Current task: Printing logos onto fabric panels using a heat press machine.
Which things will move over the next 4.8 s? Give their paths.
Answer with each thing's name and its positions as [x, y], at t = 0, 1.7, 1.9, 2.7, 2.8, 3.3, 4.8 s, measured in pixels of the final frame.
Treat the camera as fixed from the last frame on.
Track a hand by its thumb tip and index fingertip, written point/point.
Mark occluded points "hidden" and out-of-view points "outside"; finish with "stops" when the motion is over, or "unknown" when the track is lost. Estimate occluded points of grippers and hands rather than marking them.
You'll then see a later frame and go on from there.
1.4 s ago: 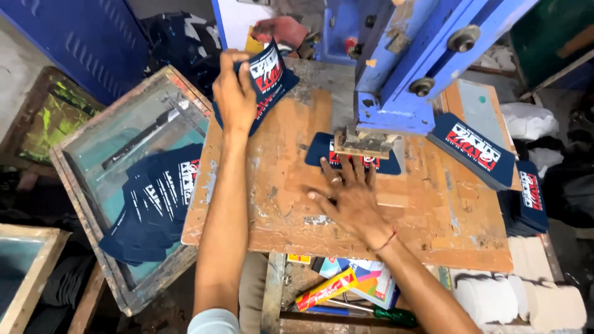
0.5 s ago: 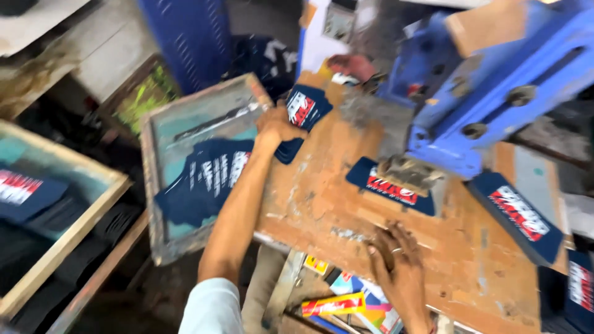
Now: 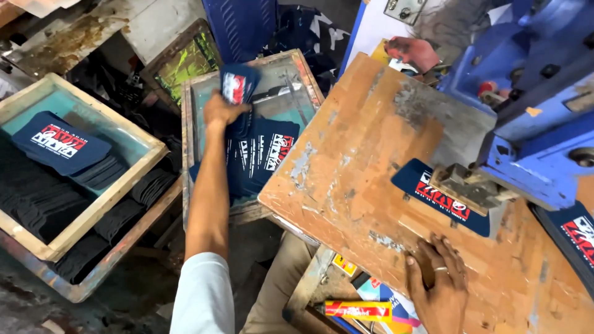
stack of navy printed panels: [237, 96] [219, 116] stops
navy printed fabric panel: [236, 90] [218, 114] stops
navy printed fabric panel: [441, 198] [441, 198] [441, 198] [441, 198] [441, 198] [441, 198] [437, 89]
navy printed fabric panel: [577, 239] [577, 239] [577, 239] [577, 239] [577, 239] [511, 281] [448, 192]
right hand: [412, 260]/[424, 244] [407, 256]/[420, 240] [412, 256]/[424, 241] [434, 273]/[440, 258] [487, 277]/[498, 262] [511, 286]/[528, 266] [388, 212]/[413, 185]

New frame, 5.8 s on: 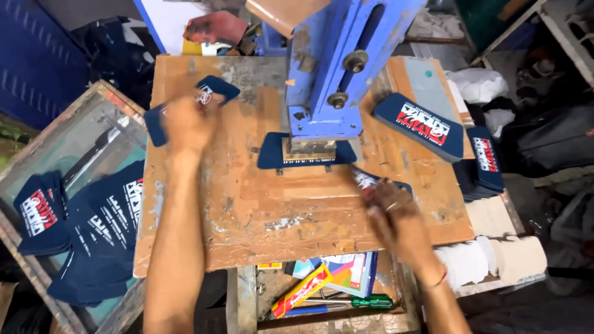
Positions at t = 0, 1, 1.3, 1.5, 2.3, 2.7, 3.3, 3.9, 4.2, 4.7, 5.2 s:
navy printed fabric panel: [307, 152] [218, 87] [193, 85] [199, 81] [198, 103] [189, 114] stops
navy printed fabric panel: [379, 188] [356, 152] [310, 150] [310, 149] [310, 149] [310, 149] [314, 125] [211, 74] [216, 72] [208, 75] [205, 113]
navy printed fabric panel: [421, 123] [421, 123] [421, 123] [421, 123] [420, 128] [358, 200] [356, 189] [307, 149] stops
navy printed fabric panel: hidden hidden hidden hidden hidden [408, 127] [408, 127] [408, 127] [408, 127] [408, 127] [364, 193]
left hand: [221, 105]/[209, 101] [194, 89]/[201, 80] [165, 80]/[171, 72] [170, 81]/[176, 73] [220, 120]/[201, 96] [257, 123]/[247, 105] [274, 110]/[278, 97] [168, 74]/[169, 67] [169, 71]/[170, 65] [165, 78]/[162, 67] [268, 135]/[269, 123]
right hand: [379, 203]/[379, 187] [310, 186]/[327, 154] [265, 200]/[276, 161] [280, 210]/[287, 170] [413, 159]/[415, 144] [342, 219]/[349, 203] [328, 239]/[336, 198] [264, 197]/[273, 160] [298, 235]/[301, 196] [401, 147]/[423, 119] [349, 213]/[363, 183]

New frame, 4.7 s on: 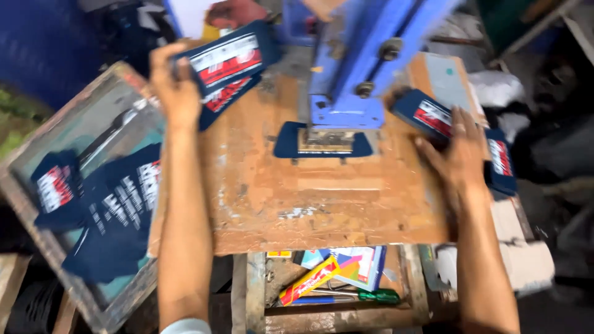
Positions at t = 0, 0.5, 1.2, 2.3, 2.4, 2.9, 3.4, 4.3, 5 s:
navy printed fabric panel: [226, 59] [221, 98] [221, 98] [221, 98] [221, 98] hidden hidden hidden hidden
navy printed fabric panel: [323, 142] [325, 140] [246, 67] [222, 59] [214, 72] [202, 88] [202, 88] hidden hidden
navy printed fabric panel: [434, 116] [382, 186] [367, 144] [323, 141] [323, 141] [322, 141] [296, 102] [212, 94] [210, 92]
navy printed fabric panel: hidden [437, 119] [437, 119] [437, 119] [423, 134] [381, 187] [415, 189] [321, 144] [321, 144]
navy printed fabric panel: hidden hidden hidden hidden [436, 119] [436, 119] [436, 119] [436, 119] [426, 128]
left hand: [183, 60]/[180, 48] [283, 124]/[284, 112] [227, 66]/[232, 56] [181, 61]/[182, 52] [176, 68]/[175, 57] [285, 130]/[285, 118] [280, 93]/[283, 84] [264, 109]/[234, 71] [233, 106]/[210, 77]
right hand: [417, 142]/[443, 115] [361, 207]/[377, 177] [324, 176]/[344, 143] [422, 140]/[438, 115] [424, 156]/[423, 140] [364, 216]/[373, 190] [370, 216]/[392, 187] [302, 212]/[306, 175] [431, 148]/[435, 128]

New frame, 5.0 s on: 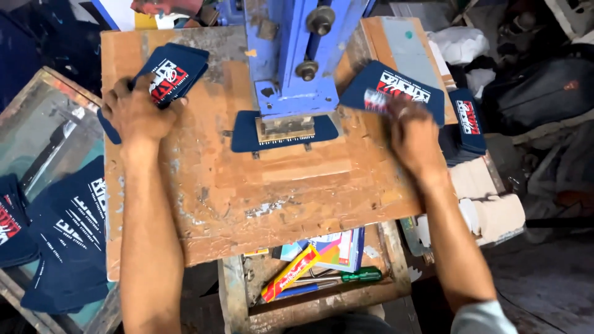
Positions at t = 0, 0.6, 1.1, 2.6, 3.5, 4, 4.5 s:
navy printed fabric panel: [284, 131] [282, 130] [221, 61] [154, 88] hidden hidden hidden
navy printed fabric panel: [385, 102] [332, 175] [342, 131] [281, 130] [192, 68] [148, 93] [142, 95]
navy printed fabric panel: [406, 87] [406, 87] [406, 87] [347, 170] [353, 130] [286, 131] [284, 128]
left hand: [183, 104]/[151, 76] [247, 128]/[243, 112] [197, 77]/[206, 61] [186, 91]/[178, 78] [189, 79]/[188, 62] [242, 133]/[209, 74] [181, 103]/[161, 75]
right hand: [393, 121]/[394, 100] [322, 195]/[331, 168] [297, 172]/[312, 134] [341, 185]/[347, 166] [303, 168]/[320, 130] [250, 188]/[257, 145] [363, 146]/[373, 112]

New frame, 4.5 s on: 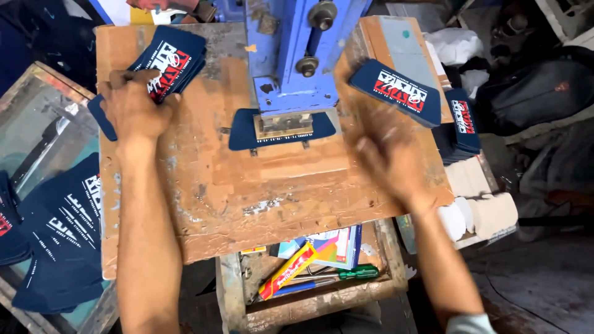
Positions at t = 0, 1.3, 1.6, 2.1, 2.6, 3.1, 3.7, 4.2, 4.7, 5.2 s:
navy printed fabric panel: [282, 127] [284, 124] [209, 70] [155, 48] [161, 47] [137, 93] [137, 93] [137, 93] [137, 93] hidden
navy printed fabric panel: [398, 90] [349, 172] [342, 134] [276, 130] [278, 132] [278, 132] [288, 121] [249, 93] [209, 74] [167, 75]
navy printed fabric panel: hidden [390, 98] [390, 98] [390, 98] [390, 98] [387, 101] [357, 172] [357, 138] [364, 141] [281, 131]
left hand: [177, 100]/[156, 72] [248, 111]/[248, 101] [190, 82]/[198, 63] [104, 49]/[103, 41] [111, 52]/[109, 43] [186, 92]/[172, 74] [253, 113]/[252, 96] [233, 98]/[228, 67] [213, 76]/[208, 71] [138, 63]/[138, 51]
right hand: [361, 146]/[372, 112] [334, 206]/[340, 182] [295, 173]/[311, 134] [248, 191]/[251, 150] [373, 138]/[382, 114] [392, 135]/[394, 129] [324, 217]/[332, 176] [318, 180]/[329, 139] [323, 184]/[343, 144] [244, 188]/[251, 147]

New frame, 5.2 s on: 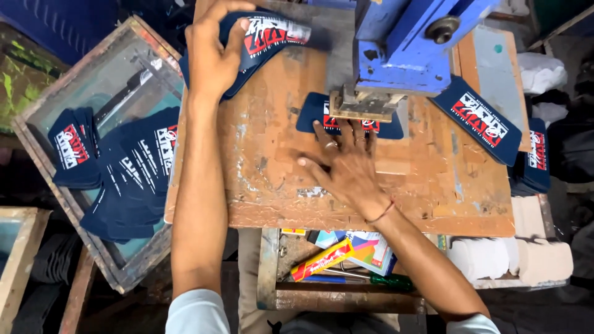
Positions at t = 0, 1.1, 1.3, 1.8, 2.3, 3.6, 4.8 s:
navy printed fabric panel: [271, 35] [268, 14] [247, 44] [234, 50] [234, 50] hidden hidden
navy printed fabric panel: [350, 117] [351, 119] [351, 119] [348, 118] [312, 37] [239, 36] [214, 57]
navy printed fabric panel: [478, 118] [476, 119] [486, 107] [411, 174] [423, 145] [348, 117] [290, 27]
navy printed fabric panel: hidden hidden hidden [480, 119] [480, 119] [476, 108] [410, 134]
left hand: [244, 19]/[247, 7] [236, 15]/[236, 1] [230, 30]/outside [316, 105]/[314, 91] [288, 44]/[297, 31] [207, 32]/[199, 4] [265, 26]/[272, 18]
right hand: [303, 164]/[319, 126] [474, 144]/[489, 125] [488, 144]/[488, 135] [378, 192]/[390, 176] [366, 174]/[396, 139] [485, 125]/[492, 113] [356, 165]/[377, 130]

